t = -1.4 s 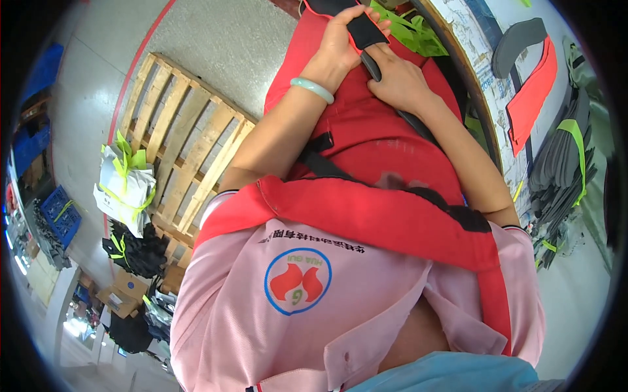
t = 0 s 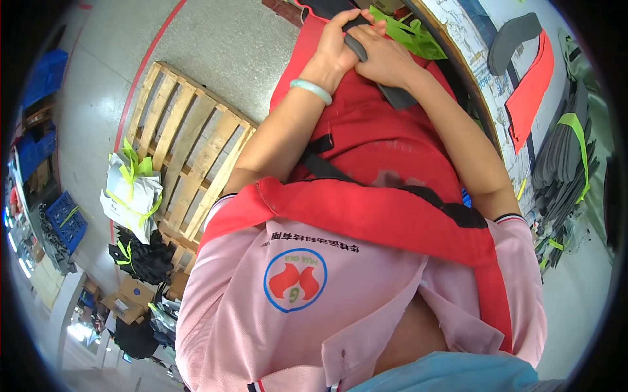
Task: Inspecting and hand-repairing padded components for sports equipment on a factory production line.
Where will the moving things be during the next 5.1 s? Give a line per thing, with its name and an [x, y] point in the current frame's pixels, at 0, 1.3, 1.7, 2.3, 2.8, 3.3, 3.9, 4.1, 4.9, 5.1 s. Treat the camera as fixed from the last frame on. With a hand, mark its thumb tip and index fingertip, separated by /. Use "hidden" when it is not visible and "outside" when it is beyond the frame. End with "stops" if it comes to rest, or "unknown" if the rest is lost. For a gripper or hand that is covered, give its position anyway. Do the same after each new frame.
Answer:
black and red padded strap sleeve: [336, 8] [341, 17] [346, 17] [334, 12] [331, 12] [331, 12] [332, 6] [335, 6] outside outside
gray foam insert strip: [361, 53] [369, 65] [373, 66] [358, 47] [366, 60] [355, 51] [363, 54] [362, 55] [347, 56] [343, 57]
left hand: [358, 10]/[367, 13] [363, 10]/[367, 14] [360, 8]/[369, 13] [360, 6]/[370, 12] [362, 9]/[367, 15] [356, 10]/[364, 12] [355, 13]/[364, 15] [355, 14]/[365, 15] [345, 11]/[358, 12] [330, 20]/[344, 19]
right hand: [364, 63]/[352, 36] [373, 77]/[362, 48] [378, 78]/[366, 50] [362, 59]/[358, 41] [370, 76]/[362, 51] [367, 53]/[353, 39] [371, 63]/[360, 49] [376, 71]/[366, 50] [360, 53]/[350, 43] [385, 50]/[379, 30]

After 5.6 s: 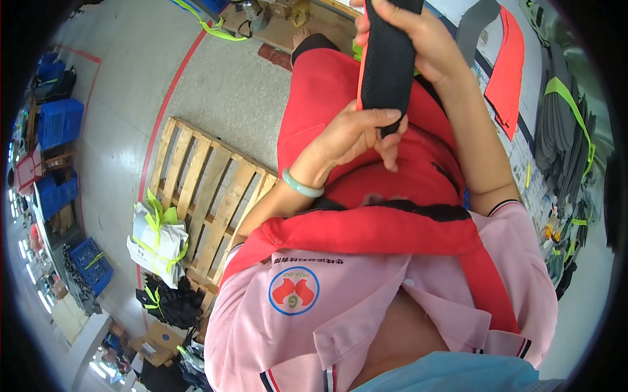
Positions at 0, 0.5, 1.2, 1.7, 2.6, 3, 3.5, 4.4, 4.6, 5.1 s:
black and red padded strap sleeve: [391, 34] [399, 34] [308, 28] [268, 53] [274, 62] [277, 57] [261, 50] [284, 66] [327, 100] [263, 34]
left hand: [395, 112]/[401, 125] [364, 73]/[366, 75] [343, 82]/[345, 74] [335, 79]/[342, 79] [342, 94]/[349, 90] [338, 83]/[341, 76] [359, 101]/[358, 97] [366, 121]/[367, 129] [339, 86]/[333, 55] outside
right hand: outside/[356, 7] outside/[372, 3] [351, 77]/[356, 67] [360, 84]/[354, 65] [360, 117]/[352, 122] [389, 96]/[386, 103] [361, 87]/[358, 91] [368, 83]/[374, 89] [372, 81]/[380, 80] [330, 46]/[323, 27]

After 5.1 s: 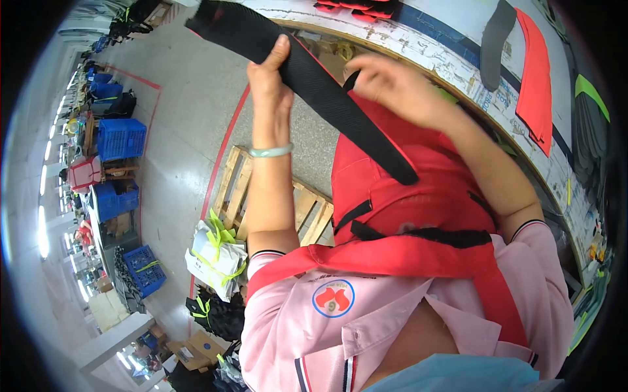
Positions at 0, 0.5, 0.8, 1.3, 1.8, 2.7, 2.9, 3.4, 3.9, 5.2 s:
black and red padded strap sleeve: [309, 80] [360, 111] [332, 118] [346, 179] [353, 191] [376, 173] [381, 161] [396, 166] [377, 167] [359, 164]
yellow-handled awl: [569, 192] [569, 192] [569, 192] [569, 192] [569, 192] [569, 192] [569, 192] [567, 185] [435, 115] [421, 111]
left hand: [285, 38]/[279, 32] [353, 85]/[345, 78] [295, 98]/[288, 95] [393, 153]/[394, 139] [401, 149]/[401, 144] [419, 126]/[422, 128] [419, 119]/[421, 118] [436, 117]/[440, 120] [400, 106]/[406, 108] [397, 115]/[398, 106]
right hand: [363, 88]/[356, 71] [379, 127]/[379, 121] [407, 134]/[409, 130] [387, 125]/[393, 120] [389, 124]/[394, 122] [452, 107]/[441, 108] [550, 144]/[550, 139] [573, 179]/[575, 178] [434, 120]/[425, 118] [425, 119]/[421, 126]

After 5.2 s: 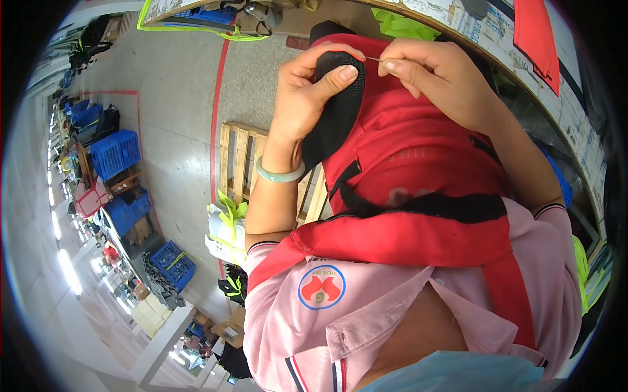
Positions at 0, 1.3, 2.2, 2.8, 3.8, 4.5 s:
black and red padded strap sleeve: [324, 140] [274, 142] [280, 148] [282, 137] [330, 152] [326, 160]
yellow-handled awl: [385, 62] [380, 91] [390, 99] [390, 113] [389, 104] [380, 104]
left hand: [358, 71]/[358, 58] [372, 101]/[372, 87] [376, 106]/[376, 93] [386, 116]/[388, 104] [379, 106]/[382, 98] [365, 100]/[368, 90]
right hand: [396, 68]/[394, 77] [399, 93]/[404, 95] [404, 96]/[409, 105] [403, 106]/[413, 109] [387, 99]/[393, 111] [385, 101]/[391, 113]

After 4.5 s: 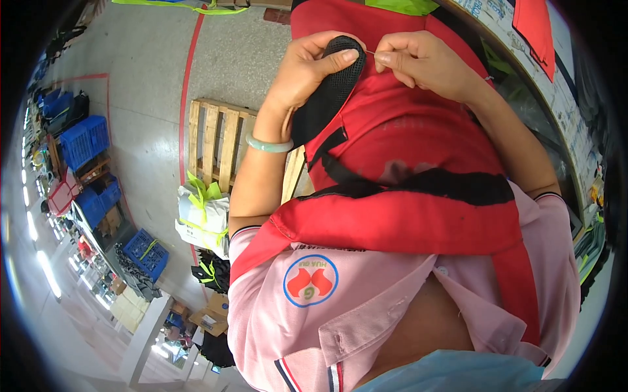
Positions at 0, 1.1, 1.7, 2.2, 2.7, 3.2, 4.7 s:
black and red padded strap sleeve: [310, 122] [333, 100] [322, 89] [283, 31] [282, 29] [293, 22] [266, 21]
yellow-handled awl: [381, 56] hidden [570, 112] stops
left hand: [358, 57]/[362, 48] [372, 33]/[377, 21] [355, 78]/[354, 79] outside outside [262, 8]/[278, 7] [327, 10]/[349, 7]
right hand: [382, 59]/[386, 73] [559, 73]/[563, 68] outside [315, 62]/[306, 48] [314, 59]/[305, 49] [329, 42]/[339, 45] [376, 19]/[367, 20]

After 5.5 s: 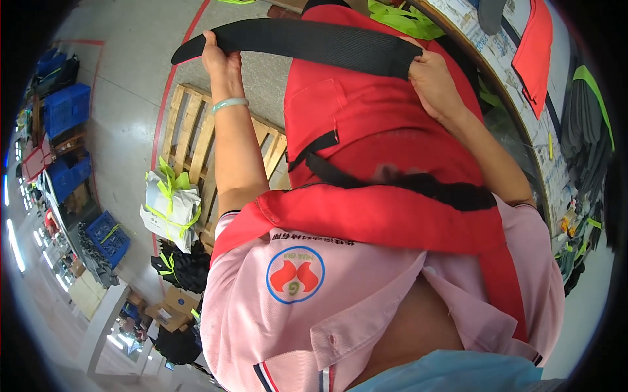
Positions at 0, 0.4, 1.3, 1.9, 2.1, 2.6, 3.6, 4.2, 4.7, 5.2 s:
black and red padded strap sleeve: [309, 41] [297, 29] [275, 32] [290, 38] [289, 38] [287, 36] [296, 49] [321, 68] [230, 25] [270, 31]
left hand: [202, 33]/[214, 29] [321, 32]/[331, 33] [373, 54]/[378, 55] [298, 33]/[307, 34] [299, 33]/[308, 33] [307, 33]/[316, 32] [190, 56]/[199, 51] [215, 58]/[199, 52] outside [304, 36]/[304, 29]
right hand: [398, 64]/[383, 46] [386, 60]/[376, 60] [380, 26]/[373, 24] [393, 33]/[387, 27] [398, 33]/[392, 26] [392, 37]/[384, 36] [387, 62]/[374, 47] [413, 48]/[402, 58] [357, 19]/[343, 24] [336, 40]/[334, 60]

